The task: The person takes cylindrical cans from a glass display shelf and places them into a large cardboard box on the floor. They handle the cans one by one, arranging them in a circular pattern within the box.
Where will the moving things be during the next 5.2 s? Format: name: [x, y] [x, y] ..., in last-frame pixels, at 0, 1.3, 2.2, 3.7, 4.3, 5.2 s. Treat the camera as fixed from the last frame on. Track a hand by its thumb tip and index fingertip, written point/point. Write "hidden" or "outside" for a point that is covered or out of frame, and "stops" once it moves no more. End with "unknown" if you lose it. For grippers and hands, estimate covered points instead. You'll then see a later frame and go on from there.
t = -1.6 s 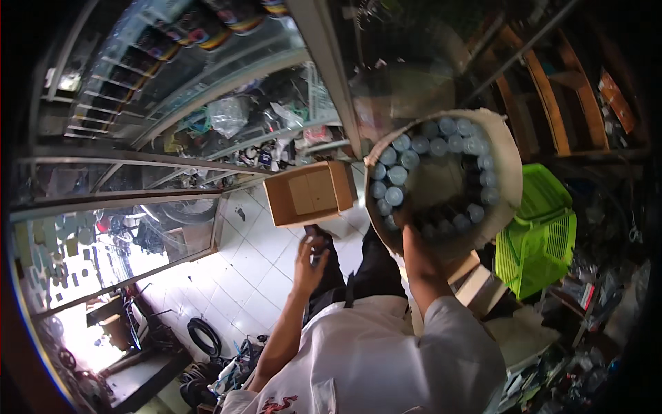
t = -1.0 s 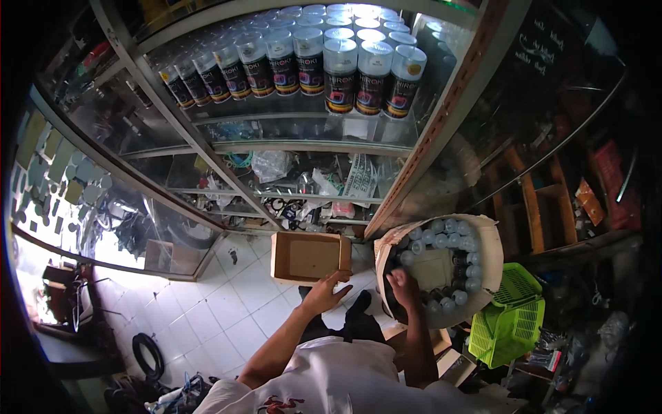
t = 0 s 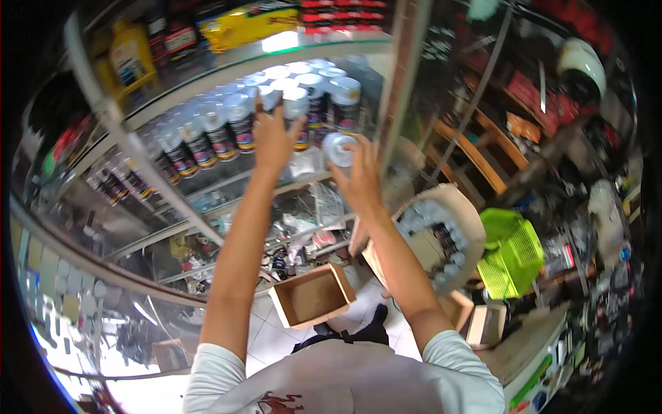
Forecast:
black spray can with clear cap: [339, 150] [435, 234] [439, 249] hidden hidden hidden
black spray can with clear cap: [296, 112] [358, 289] [410, 274] hidden hidden hidden
black spray can with clear cap: [344, 103] hidden hidden [343, 106] [342, 128] [425, 263]
black spray can with clear cap: hidden hidden hidden [326, 93] [326, 93] [339, 101]
left hand: [301, 122]/[281, 97] [388, 283]/[365, 259] [434, 262]/[433, 245] [316, 281]/[309, 268] [297, 174]/[292, 150] [342, 102]/[323, 79]
right hand: [332, 165]/[347, 147] [438, 228]/[446, 222] [443, 242]/[453, 237] [330, 133]/[339, 115] [336, 137]/[350, 112] [422, 285]/[444, 264]

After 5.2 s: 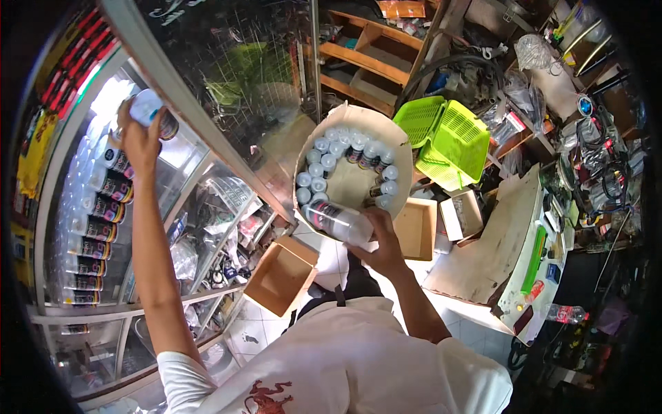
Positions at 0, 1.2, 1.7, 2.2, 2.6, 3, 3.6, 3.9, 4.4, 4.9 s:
black spray can with clear cap: [338, 221] [391, 185] hidden hidden hidden hidden hidden hidden hidden hidden
black spray can with clear cap: [153, 114] [370, 182] [375, 179] hidden hidden hidden hidden hidden hidden hidden
black spray can with clear cap: [137, 134] [137, 134] [137, 134] [137, 134] [137, 134] [137, 134] [135, 136] [183, 188] [364, 201] [370, 196]
black spray can with clear cap: [122, 157] [122, 157] [122, 157] [122, 157] [122, 157] [122, 157] [122, 157] [120, 157] [119, 161] [243, 239]
left hand: [161, 110]/[132, 103] [374, 198]/[366, 180] [385, 197]/[370, 174] [359, 231]/[353, 215] [310, 273]/[301, 261] [273, 280]/[262, 268] [199, 297]/[183, 288] [132, 173]/[121, 173] [125, 153]/[101, 152] [259, 251]/[216, 238]
right hand: [348, 245]/[362, 212] [387, 192]/[394, 182] [403, 223]/[411, 212] [363, 191]/[366, 173] [380, 190]/[379, 173] [267, 236]/[265, 226] [135, 149]/[134, 125] [196, 210]/[182, 163] [359, 209]/[375, 187] [371, 199]/[367, 189]

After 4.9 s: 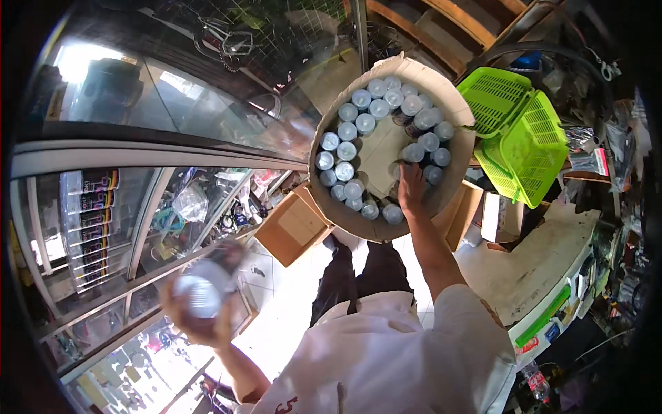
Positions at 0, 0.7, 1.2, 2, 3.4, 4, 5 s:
black spray can with clear cap: [207, 285] [390, 186] [390, 188] [390, 187] hidden hidden hidden
black spray can with clear cap: hidden hidden hidden hidden [91, 176] [185, 272] [377, 189]
black spray can with clear cap: [87, 205] [87, 205] [87, 205] [87, 205] [87, 205] [94, 191] [192, 276]
left hand: [228, 290]/[177, 287] [390, 197]/[389, 176] [394, 200]/[384, 174] [390, 201]/[379, 178] [151, 298]/[136, 289] [89, 183]/[73, 191] [198, 291]/[149, 289]
right hand: [404, 176]/[403, 164] [407, 190]/[413, 169] [403, 189]/[409, 167] [408, 181]/[407, 161] [86, 193]/[73, 176] [206, 305]/[176, 282] [376, 199]/[379, 176]

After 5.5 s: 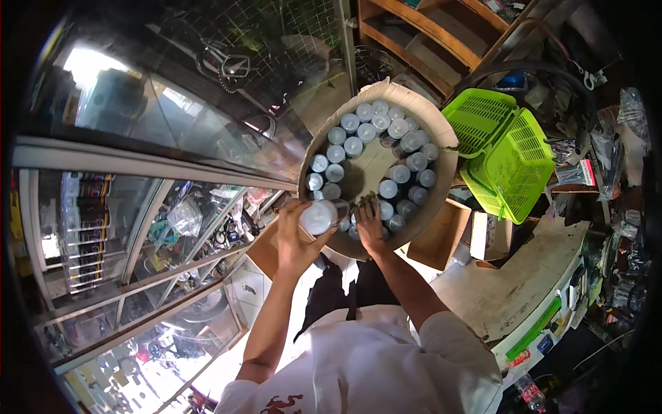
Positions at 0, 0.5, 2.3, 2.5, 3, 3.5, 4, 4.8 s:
black spray can with clear cap: [364, 212] [378, 213] hidden hidden hidden hidden hidden hidden
black spray can with clear cap: [321, 216] [371, 154] hidden hidden hidden hidden hidden hidden
black spray can with clear cap: [83, 227] [83, 227] [83, 227] [84, 217] [165, 307] [364, 200] [372, 161] [381, 146]
black spray can with clear cap: [85, 229] [85, 229] [85, 229] [85, 229] [89, 228] [88, 252] [245, 288] [345, 170]
left hand: [330, 230]/[307, 204] [379, 166]/[373, 141] [187, 329]/[173, 324] [151, 323]/[134, 319] [77, 226]/[64, 233] [89, 246]/[74, 255] [258, 299]/[216, 280] [353, 173]/[354, 161]
right hand: [358, 220]/[358, 208] [359, 231]/[360, 212] [85, 238]/[70, 218] [85, 225]/[72, 211] [183, 325]/[160, 315] [355, 212]/[375, 186] [369, 168]/[369, 155] [392, 242]/[405, 222]

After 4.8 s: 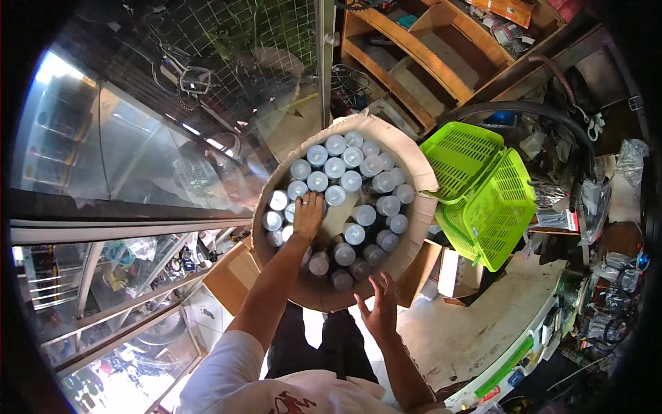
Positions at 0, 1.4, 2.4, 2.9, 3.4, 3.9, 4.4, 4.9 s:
black spray can with clear cap: hidden [35, 269] [226, 339] [336, 224] [356, 205] [370, 192] [367, 195] [385, 181]
black spray can with clear cap: hidden [41, 288] [51, 299] [118, 401] [195, 369] [231, 348] [300, 263] [307, 225]
left hand: [318, 210]/[319, 197] [104, 367]/[96, 362] [47, 307]/[42, 308] [111, 402]/[93, 400] [200, 390]/[164, 368] [242, 369]/[210, 342] [308, 275]/[291, 249] [315, 238]/[311, 218]

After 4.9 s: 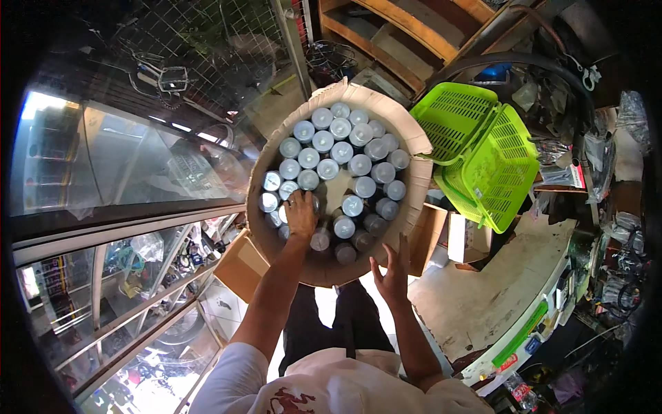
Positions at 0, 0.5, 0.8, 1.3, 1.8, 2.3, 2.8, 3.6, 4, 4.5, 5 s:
black spray can with yellow-dot cap: [61, 349] [61, 349] [61, 349] [61, 349] [60, 338] hidden [234, 338] [347, 182] [342, 187] [355, 186] [347, 181]
black spray can with clear cap: [62, 324] [62, 324] [62, 324] [62, 324] [62, 324] [63, 302] [86, 362] [194, 359] [309, 239] [339, 201] [331, 199]
left hand: [315, 215]/[308, 195] [321, 221]/[295, 196] [293, 274]/[281, 255] [158, 361]/[149, 357] [115, 372]/[105, 374] [59, 292]/[51, 300] [82, 365]/[79, 372] [203, 373]/[156, 353] [320, 249]/[299, 224] [343, 215]/[335, 184] [334, 210]/[331, 186]
right hand: [373, 259]/[386, 242] [366, 264]/[378, 248] [303, 266]/[306, 250] [89, 323]/[83, 312] [57, 308]/[43, 300] [68, 319]/[52, 296] [260, 317]/[279, 288] [345, 186]/[359, 162] [345, 186]/[347, 175] [353, 198]/[359, 175] [345, 195]/[358, 172]

